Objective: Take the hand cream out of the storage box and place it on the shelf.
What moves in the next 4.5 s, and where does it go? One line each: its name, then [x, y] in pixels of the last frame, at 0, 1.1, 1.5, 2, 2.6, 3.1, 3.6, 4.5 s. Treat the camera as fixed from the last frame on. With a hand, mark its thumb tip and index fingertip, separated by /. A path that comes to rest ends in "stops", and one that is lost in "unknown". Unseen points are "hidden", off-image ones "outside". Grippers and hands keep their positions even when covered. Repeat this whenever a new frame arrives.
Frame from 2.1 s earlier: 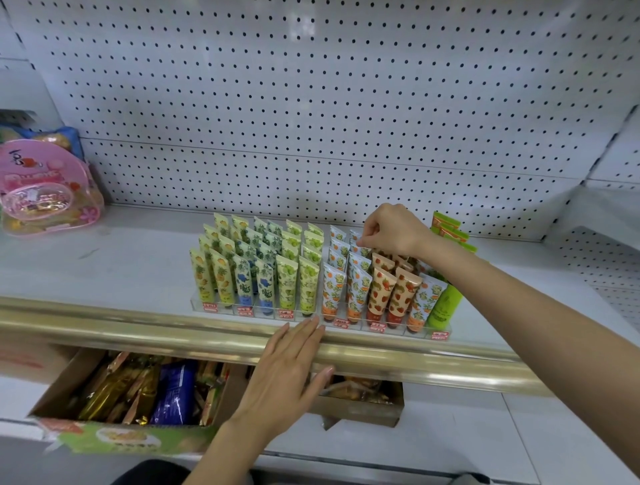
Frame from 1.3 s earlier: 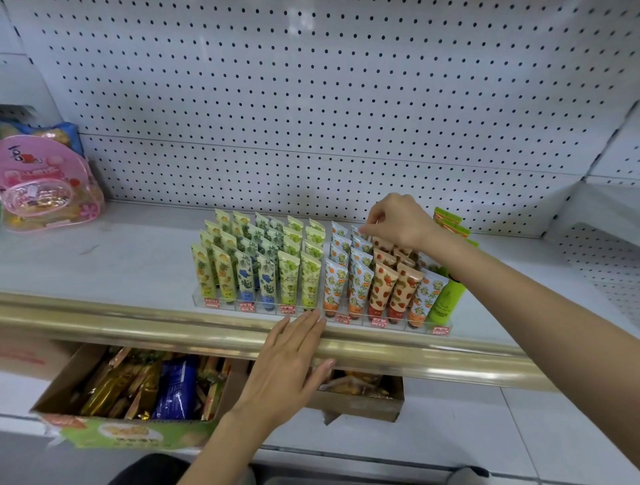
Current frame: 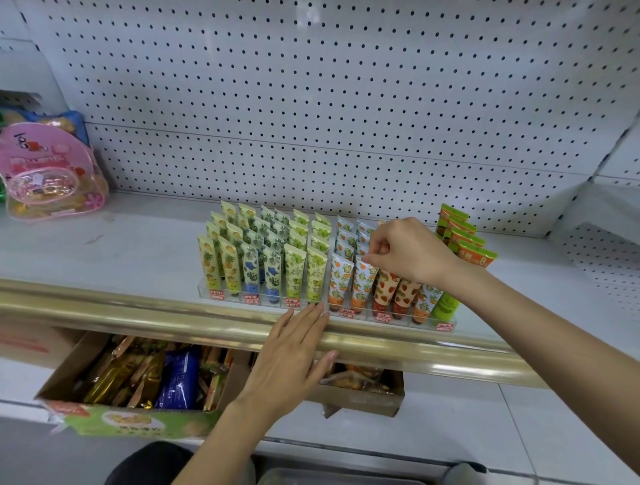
right hand: [361, 255]/[373, 262] [338, 255]/[349, 257] [337, 255]/[352, 263] [347, 239]/[367, 247] [438, 260]/[444, 261] [447, 277]/[446, 272] [450, 200]/[453, 203] [420, 236]/[433, 231]

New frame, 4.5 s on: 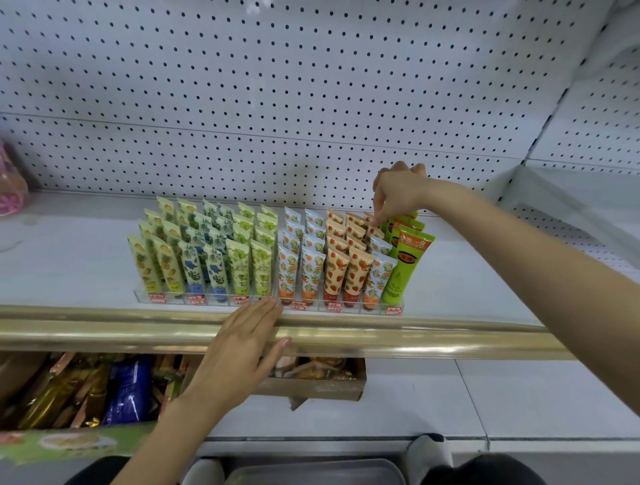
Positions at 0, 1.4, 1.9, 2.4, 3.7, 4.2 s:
right hand: [367, 223]/[378, 217] [358, 206]/[371, 203] [347, 211]/[362, 209] [350, 211]/[363, 213] [365, 213]/[371, 205] [366, 214]/[373, 209]

